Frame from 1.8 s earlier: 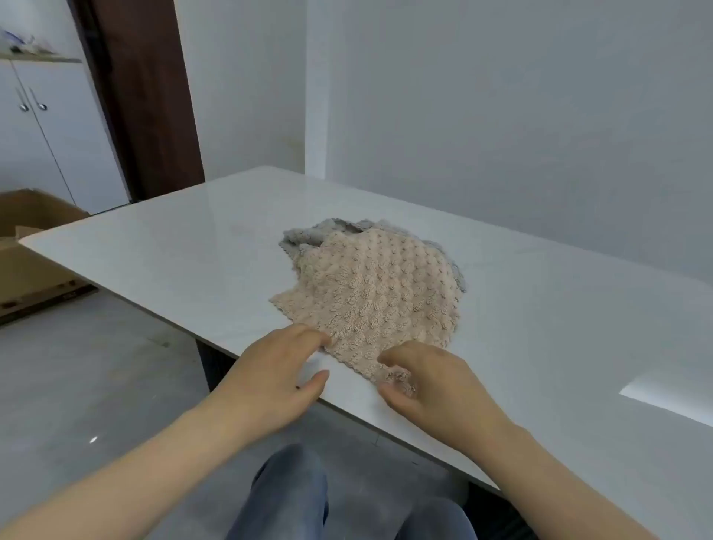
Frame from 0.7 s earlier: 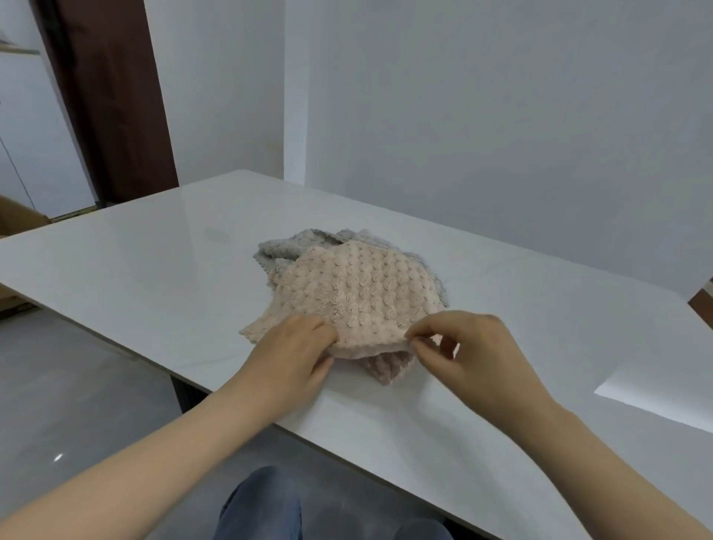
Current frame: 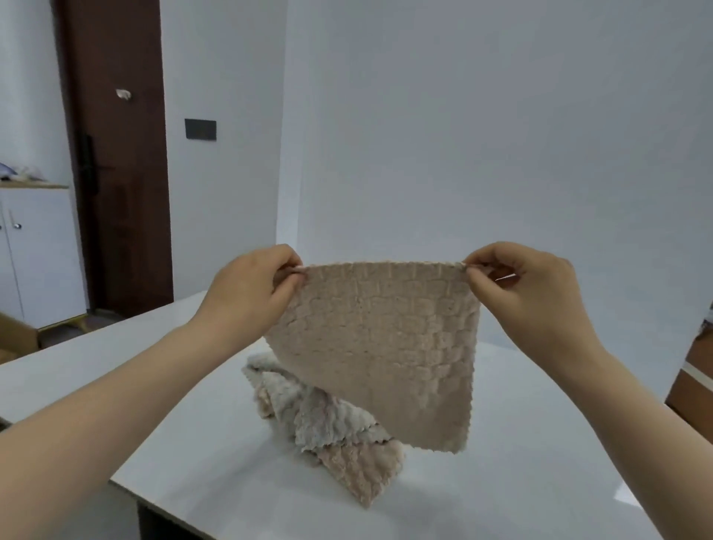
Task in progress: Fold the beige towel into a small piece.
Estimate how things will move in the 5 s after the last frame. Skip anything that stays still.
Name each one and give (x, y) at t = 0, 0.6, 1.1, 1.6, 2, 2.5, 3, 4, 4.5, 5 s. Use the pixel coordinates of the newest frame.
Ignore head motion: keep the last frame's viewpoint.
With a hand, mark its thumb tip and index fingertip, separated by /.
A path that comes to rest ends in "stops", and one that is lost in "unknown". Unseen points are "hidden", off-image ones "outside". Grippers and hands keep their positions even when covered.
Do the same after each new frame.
beige textured towel: (384, 345) (381, 379) (392, 380) (391, 380) (381, 389) (367, 409) (386, 407) (353, 378) (353, 375) (335, 392)
left hand: (303, 268)/(300, 278) (306, 261)/(291, 272) (341, 259)/(327, 277) (342, 281)/(346, 287) (367, 294)/(364, 290) (385, 296)/(384, 294) (392, 303)/(396, 304) (344, 264)/(344, 271) (321, 263)/(322, 271) (372, 278)/(372, 281)
right hand: (472, 270)/(462, 271) (481, 273)/(488, 287) (478, 291)/(464, 276) (475, 307)/(467, 302) (437, 317)/(428, 304) (404, 300)/(406, 310) (406, 296)/(407, 309) (423, 312)/(425, 320) (435, 301)/(436, 281) (393, 305)/(389, 284)

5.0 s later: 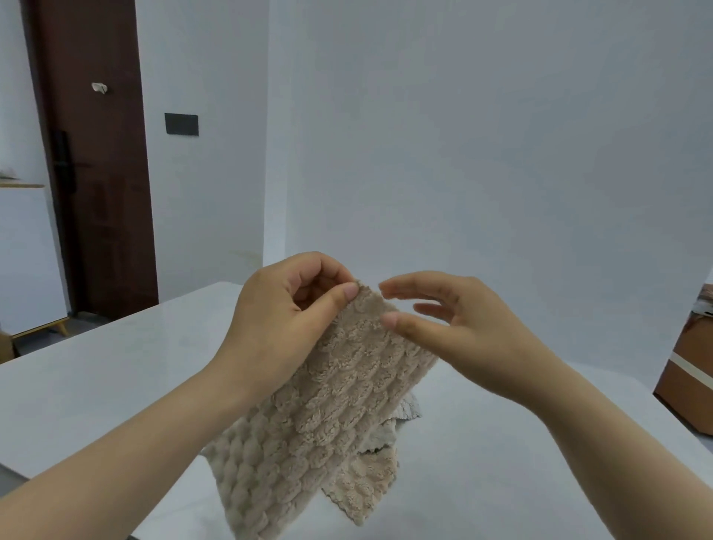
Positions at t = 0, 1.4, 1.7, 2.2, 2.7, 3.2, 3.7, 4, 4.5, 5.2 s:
beige textured towel: (317, 412) (390, 410) (392, 397) (389, 380) (396, 386) (396, 392) (390, 404) (385, 414) (364, 420) (350, 444)
left hand: (357, 284)/(357, 288) (371, 385)/(334, 399) (347, 403)/(290, 420) (301, 386)/(285, 409) (296, 365)/(300, 372) (290, 368)/(291, 371) (298, 340)/(291, 355) (319, 338)/(310, 353) (352, 362)/(350, 356) (347, 382)/(350, 379)
right hand: (380, 314)/(375, 290) (419, 269)/(415, 278) (437, 267)/(434, 276) (465, 279)/(461, 290) (478, 297)/(474, 307) (476, 310)/(473, 318) (477, 325)/(474, 335) (456, 334)/(454, 343) (381, 364)/(385, 365) (377, 396)/(367, 372)

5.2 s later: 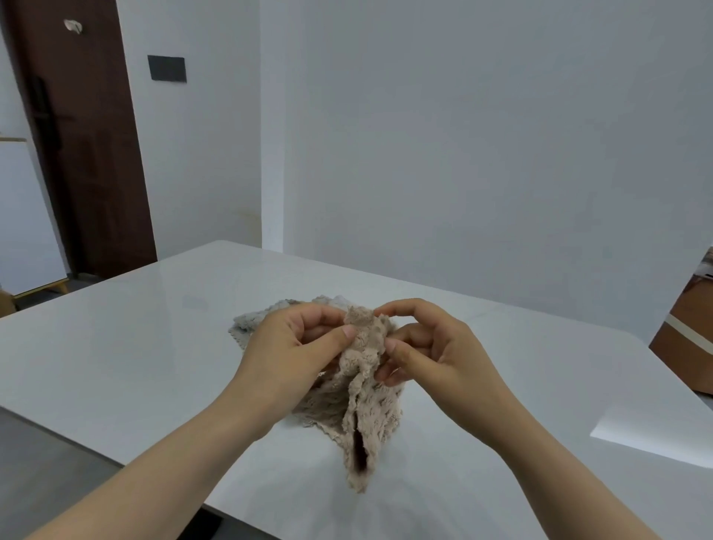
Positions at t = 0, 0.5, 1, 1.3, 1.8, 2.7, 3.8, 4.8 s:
beige textured towel: (359, 390) (372, 408) (369, 407) (353, 398) (342, 382) (348, 381) (342, 351) (355, 406)
left hand: (355, 329)/(358, 327) (359, 340)/(367, 339) (373, 362)/(371, 330) (350, 338)/(365, 321) (320, 322)/(332, 305) (317, 316)/(322, 309) (314, 331)/(312, 286) (340, 389)/(339, 334)
right hand: (387, 343)/(376, 319) (372, 340)/(382, 344) (372, 333)/(384, 344) (369, 342)/(379, 339) (386, 365)/(399, 361) (387, 340)/(408, 335) (362, 430)/(379, 331) (381, 417)/(377, 375)

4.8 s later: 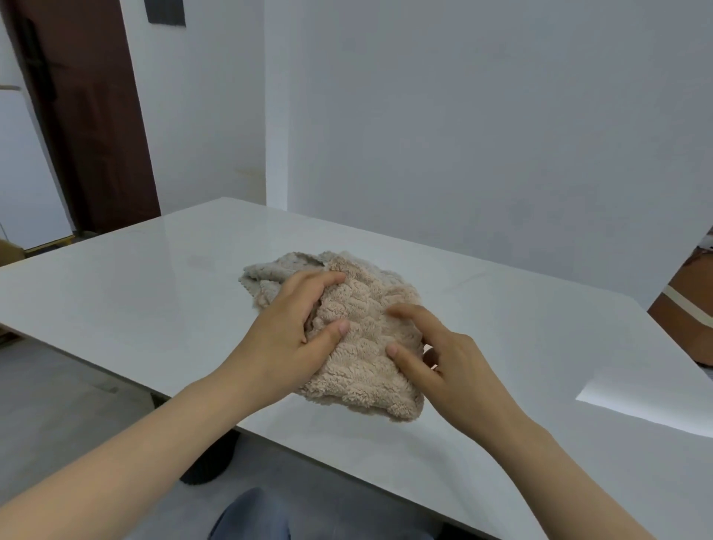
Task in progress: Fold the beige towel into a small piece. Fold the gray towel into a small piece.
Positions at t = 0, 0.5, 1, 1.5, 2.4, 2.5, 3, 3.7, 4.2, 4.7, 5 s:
beige textured towel: (362, 343) (487, 413) (542, 451) (549, 457) (565, 440) stops
gray textured towel: (301, 267) (301, 267) (301, 267) (301, 267) (301, 267) (301, 267) (301, 267) (301, 267) (345, 261) (338, 256) (339, 251)
left hand: (352, 317)/(350, 270) (485, 395)/(477, 340) (537, 428)/(525, 402) (543, 433)/(527, 401) (391, 387)/(384, 364) (371, 376)/(364, 358) (310, 350)/(308, 341) (312, 337)/(310, 342) (315, 307)/(318, 306) (301, 279)/(306, 279) (289, 247)/(296, 244)
right hand: (389, 343)/(386, 307) (515, 411)/(507, 386) (581, 441)/(570, 419) (588, 444)/(584, 436) (448, 389)/(447, 373) (426, 384)/(425, 367) (374, 347)/(376, 337) (344, 334)/(342, 324) (348, 314)/(347, 309) (396, 286)/(391, 284) (412, 253)/(409, 255)

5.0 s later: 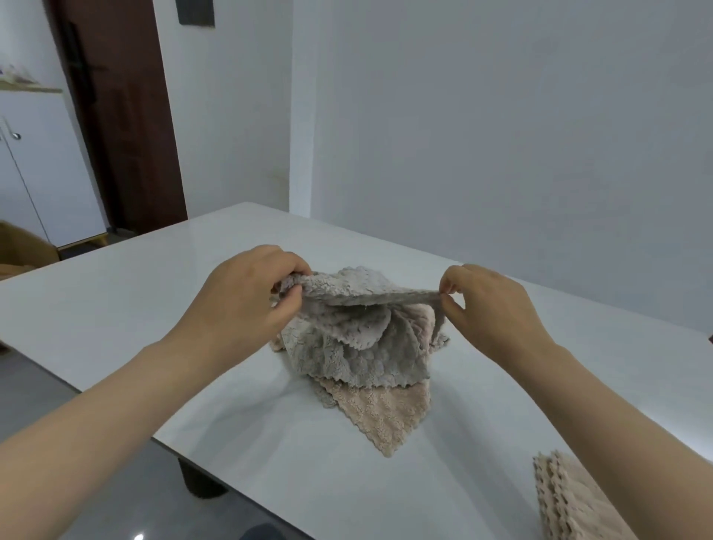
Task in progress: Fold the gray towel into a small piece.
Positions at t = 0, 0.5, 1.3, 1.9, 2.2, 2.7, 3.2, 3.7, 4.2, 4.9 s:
gray textured towel: (359, 298) (385, 276) (392, 271) (394, 318) (380, 327) (406, 356) (410, 363) (407, 357) (370, 337) (364, 307)
left hand: (299, 282)/(309, 277) (279, 173)/(288, 183) (285, 94)/(268, 146) (368, 156)/(375, 187) (390, 189)/(403, 211) (403, 246)/(433, 239) (403, 250)/(431, 253) (422, 248)/(440, 244) (378, 197)/(392, 220) (337, 159)/(351, 182)
right hand: (446, 287)/(442, 288) (489, 209)/(488, 194) (523, 165)/(517, 166) (468, 199)/(445, 201) (440, 250)/(433, 221) (435, 245)/(445, 245) (440, 238)/(451, 253) (438, 229)/(448, 245) (441, 232)/(451, 241) (472, 227)/(486, 242)

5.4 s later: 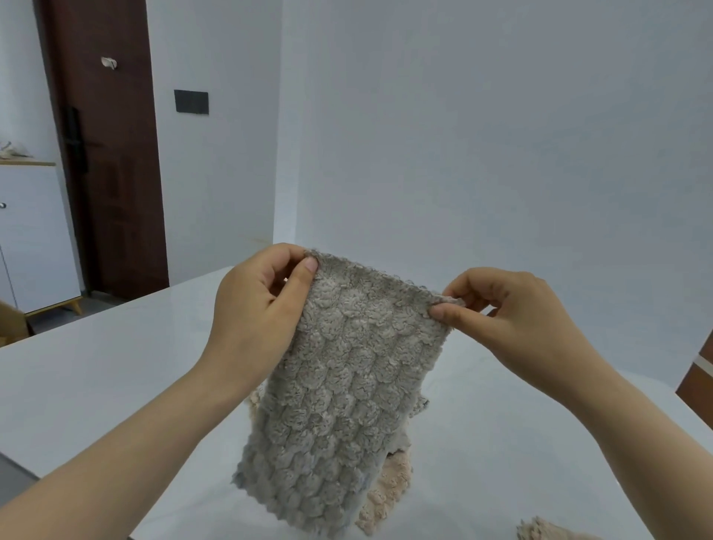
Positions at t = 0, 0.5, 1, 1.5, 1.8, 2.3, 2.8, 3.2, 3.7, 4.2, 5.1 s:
gray textured towel: (340, 390) (320, 411) (363, 428) (387, 422) (391, 422) (403, 409) (400, 396) (388, 387) (379, 389) (378, 397) (381, 415)
left hand: (313, 257)/(324, 274) (363, 287)/(373, 294) (382, 346)/(370, 329) (391, 365)/(370, 361) (382, 381)/(364, 383) (366, 424)/(310, 436) (333, 433)/(281, 449) (281, 380)/(286, 398) (278, 363)/(276, 359) (280, 346)/(277, 359) (339, 352)/(337, 354)
right hand: (431, 309)/(443, 318) (388, 321)/(388, 293) (396, 329)/(397, 330) (411, 304)/(418, 314) (419, 302)/(425, 311) (434, 295)/(440, 305) (452, 287)/(457, 298) (469, 303)/(475, 315) (480, 325)/(478, 333) (481, 331)/(479, 341) (429, 354)/(434, 361)

